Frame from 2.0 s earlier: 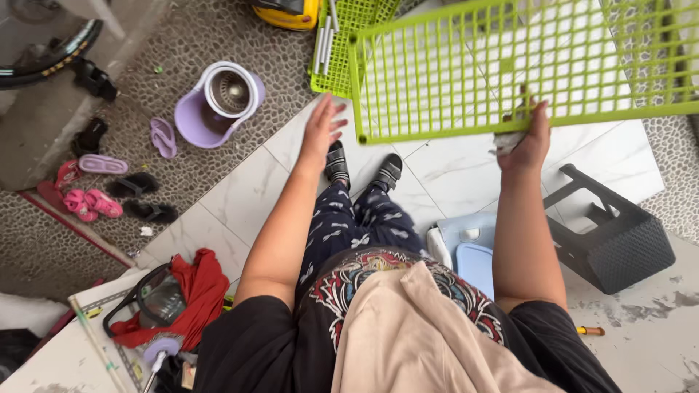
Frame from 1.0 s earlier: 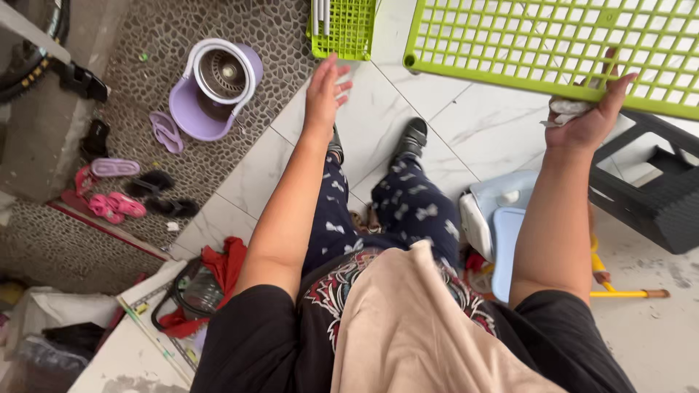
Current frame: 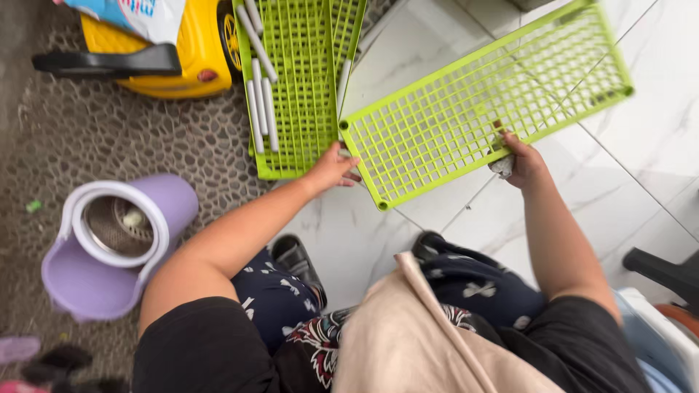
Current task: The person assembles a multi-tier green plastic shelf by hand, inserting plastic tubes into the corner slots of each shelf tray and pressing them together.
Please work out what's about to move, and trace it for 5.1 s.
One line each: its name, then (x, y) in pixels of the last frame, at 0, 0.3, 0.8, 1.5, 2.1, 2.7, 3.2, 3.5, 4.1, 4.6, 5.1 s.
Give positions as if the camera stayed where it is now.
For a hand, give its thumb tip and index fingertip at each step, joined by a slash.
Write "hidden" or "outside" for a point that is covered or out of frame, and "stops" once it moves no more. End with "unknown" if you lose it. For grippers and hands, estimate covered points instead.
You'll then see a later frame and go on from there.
green plastic shelf tray: (484, 107) (448, 125) (418, 135) (418, 135) (418, 135) (434, 121) (451, 115) (451, 115) (451, 115) (451, 115) (455, 122)
gray plastic tube: (271, 115) (271, 115) (271, 115) (278, 131) (335, 131) (339, 143) (343, 141) (345, 131) (347, 101) stops
gray plastic tube: (260, 97) (260, 97) (260, 97) (260, 97) (260, 97) (260, 97) (260, 97) (238, 106) (274, 134) (386, 186) (380, 205)
crumpled white wipe: (501, 167) (483, 172) (364, 178) (348, 164) (330, 149) hidden hidden hidden (351, 182) hidden hidden
left hand: (359, 158)/(354, 148) (358, 169)/(351, 158) (289, 164)/(286, 160) (264, 156)/(257, 148) (317, 150)/(316, 138) (325, 150)/(324, 140) (264, 147)/(255, 132) (257, 144)/(237, 118) (272, 150)/(268, 139) (348, 186)/(348, 163) (358, 169)/(351, 148)
right hand: (507, 132)/(493, 131) (470, 135)/(469, 159) (347, 166)/(357, 166) (332, 185)/(336, 152) (310, 156)/(313, 127) (314, 150)/(318, 147) (312, 151)/(315, 150) (313, 141)/(314, 138) (349, 148)/(362, 126) (373, 179)/(376, 183) (364, 195)/(370, 200)

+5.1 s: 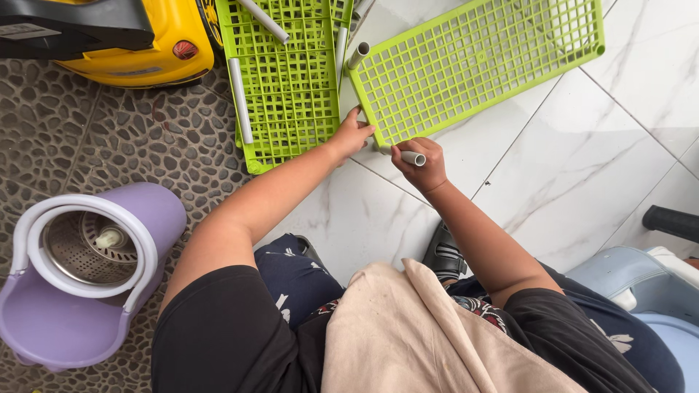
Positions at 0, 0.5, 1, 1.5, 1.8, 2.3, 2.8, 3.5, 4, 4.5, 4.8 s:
green plastic shelf tray: (284, 55) (284, 55) (284, 55) (284, 55) (284, 55) (284, 55) (284, 55) (284, 55) (284, 55) (277, 29) (293, 37)
gray plastic tube: (408, 157) (383, 160) (388, 160) (372, 155) stops
gray plastic tube: (240, 100) (240, 100) (240, 100) (240, 100) (240, 100) (226, 79) (222, 75) (218, 82) (243, 81) (227, 98) (230, 101)
gray plastic tube: (263, 19) (263, 19) (263, 19) (263, 19) (263, 19) (263, 19) (263, 19) (236, 19) (245, 67) (225, 73) (225, 75)
crumpled white wipe: hidden hidden hidden (399, 140) hidden hidden hidden hidden (270, 118) (288, 132) (301, 141)
left hand: (374, 126)/(362, 105) (365, 123)/(355, 103) (365, 120)/(357, 99) (354, 117)/(354, 105) (349, 111)/(352, 98) (253, 112)/(233, 86) (225, 100)/(216, 73) (222, 94)/(209, 81) (253, 83)/(260, 92) (228, 107)/(218, 105) (234, 112)/(224, 108)
right hand: (392, 146)/(400, 150) (370, 150)/(377, 152) (370, 152)/(376, 154) (399, 158)/(387, 125) (337, 134)/(354, 105) (320, 163)/(320, 156) (264, 118)/(242, 109) (244, 65)/(248, 59) (249, 121)/(255, 105) (320, 123)/(331, 99) (325, 138)/(329, 129)

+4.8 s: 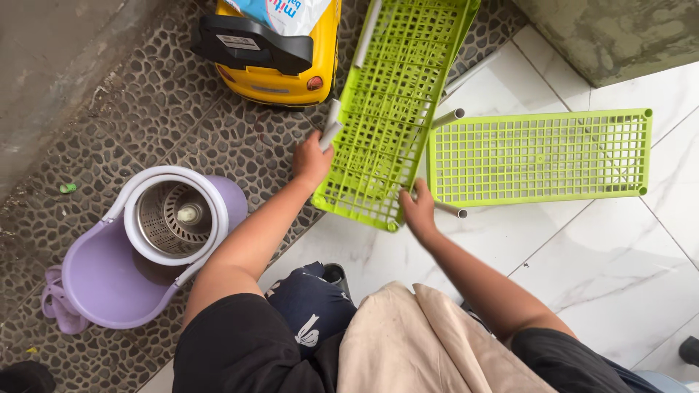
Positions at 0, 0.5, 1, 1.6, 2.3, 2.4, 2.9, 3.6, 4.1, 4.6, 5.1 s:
green plastic shelf tray: (538, 158) (538, 158) (538, 158) (538, 158) (538, 158) (538, 158) (517, 185) (576, 206) (592, 199) (582, 193) (580, 197)
green plastic shelf tray: (395, 104) (429, 125) (422, 110) (391, 70) stops
gray plastic tube: (329, 135) (372, 154) (349, 135) (378, 133) (646, 218) (671, 220) (675, 214) outside outside outside outside
gray plastic tube: (332, 115) (379, 138) (345, 114) (369, 102) (581, 191) (591, 193) (577, 188) (636, 248) (653, 283) (642, 275) (638, 274)
crumpled white wipe: (388, 183) (411, 205) (405, 187) (390, 176) (576, 257) (555, 248) (522, 252) (654, 287) hidden hidden hidden
left hand: (332, 145)/(324, 139) (366, 166)/(362, 154) (356, 143)/(350, 143) (386, 133)/(383, 131) (585, 226)/(571, 221) (601, 227)/(587, 226) (598, 219)/(586, 218) (630, 265)/(628, 254) (671, 257)/(658, 237) (666, 247)/(645, 236) (666, 244)/(641, 235)
right hand: (401, 189)/(404, 183) (390, 196)/(407, 188) (378, 180)/(406, 175) (367, 167)/(382, 155) (558, 229)/(553, 226) (551, 223)/(543, 226) (518, 224)/(508, 232) (623, 268)/(627, 248) (659, 278)/(657, 281) (641, 268)/(642, 272) (628, 262)/(631, 268)

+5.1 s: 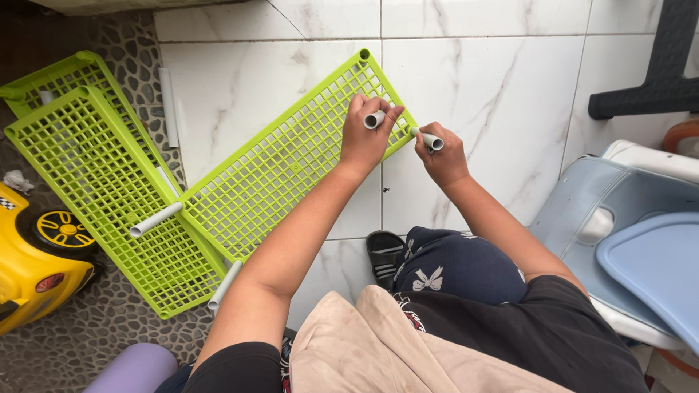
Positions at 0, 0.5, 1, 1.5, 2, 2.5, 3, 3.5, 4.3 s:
green plastic shelf tray: (296, 166) (299, 161) (300, 159) (304, 158) (304, 158) (309, 152) (308, 154) stops
gray plastic tube: (375, 119) (371, 141) (369, 146) (364, 135) (387, 136) (366, 156) (362, 165) stops
gray plastic tube: (428, 139) (429, 127) (423, 126) (440, 125) (440, 125) (448, 120) (451, 114) (439, 128) (442, 123)
crumpled white wipe: hidden (472, 128) (391, 169) stops
left hand: (403, 111)/(388, 117) (394, 132)/(381, 139) (394, 136)/(380, 147) (383, 130)/(373, 143) (397, 146)/(384, 132) (377, 171)/(372, 137) (365, 171)/(375, 143) stops
right hand: (416, 135)/(424, 135) (477, 119)/(476, 100) (411, 91)/(422, 86) (399, 163)/(394, 154) (382, 143)/(377, 130) (440, 106)/(443, 107) (446, 87)/(439, 119) (425, 111)/(430, 131) (432, 103)/(431, 129)

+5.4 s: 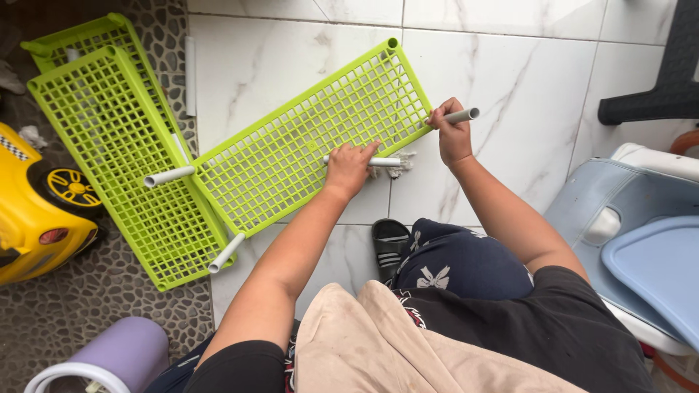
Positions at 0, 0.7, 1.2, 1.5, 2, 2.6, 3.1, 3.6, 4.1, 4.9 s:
green plastic shelf tray: (311, 145) (328, 142) (328, 147) (328, 148) (318, 147) (314, 147) (314, 150) (317, 147) (317, 147) (328, 139)
gray plastic tube: (364, 160) (407, 161) (410, 162) (412, 160) (375, 159) (371, 158) (372, 160) (370, 146) (404, 89) (427, 40)
gray plastic tube: (455, 117) (373, 194) (379, 198) (374, 200) (434, 127) (440, 123) (444, 122) (449, 121) stops
left hand: (368, 169)/(378, 142) (387, 162)/(392, 147) (389, 166)/(388, 155) (388, 169)/(388, 157) (372, 169)/(382, 145) (370, 170)/(377, 145) (370, 172)/(378, 145) (373, 158)/(367, 139) (384, 129)/(361, 97) (369, 158)/(341, 104)
right hand: (437, 106)/(440, 115) (371, 200)/(344, 179) (372, 191)/(356, 179) (371, 188)/(343, 178) (453, 142)/(439, 122) (461, 132)/(449, 131) (444, 125)/(441, 126) (446, 119)/(443, 110) (401, 87)/(399, 83) (420, 40)/(425, 38)

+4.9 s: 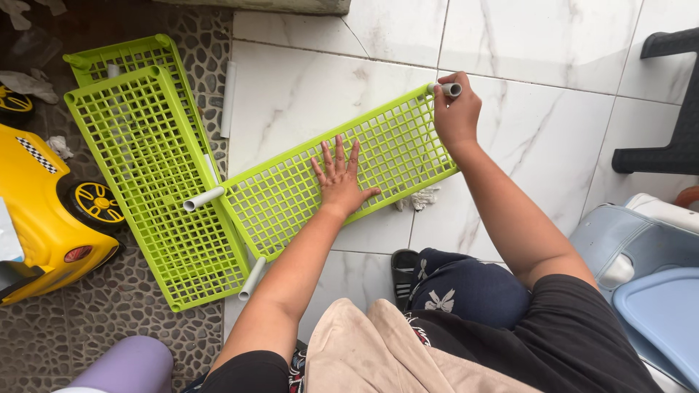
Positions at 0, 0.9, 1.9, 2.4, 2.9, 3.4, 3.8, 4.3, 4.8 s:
green plastic shelf tray: (159, 189) (159, 189) (192, 201) (190, 198) (156, 223) (130, 220) (247, 141) (310, 179) (291, 207)
gray plastic tube: (446, 90) (410, 78) stops
left hand: (380, 194)/(355, 140) (375, 200)/(353, 163) (192, 274)/(176, 274) (187, 272)/(182, 267) (147, 297)/(135, 297) (43, 370)/(15, 359) (46, 348)/outside (189, 279)/(187, 250) (204, 270)/(201, 246)
right hand: (438, 87)/(442, 87) (431, 104)/(468, 92) (214, 249)/(212, 247) (218, 243)/(215, 239) (217, 243)/(212, 238) (164, 274)/(156, 223) (253, 185)/(244, 164) (339, 231)/(330, 219) (269, 253)/(284, 238)

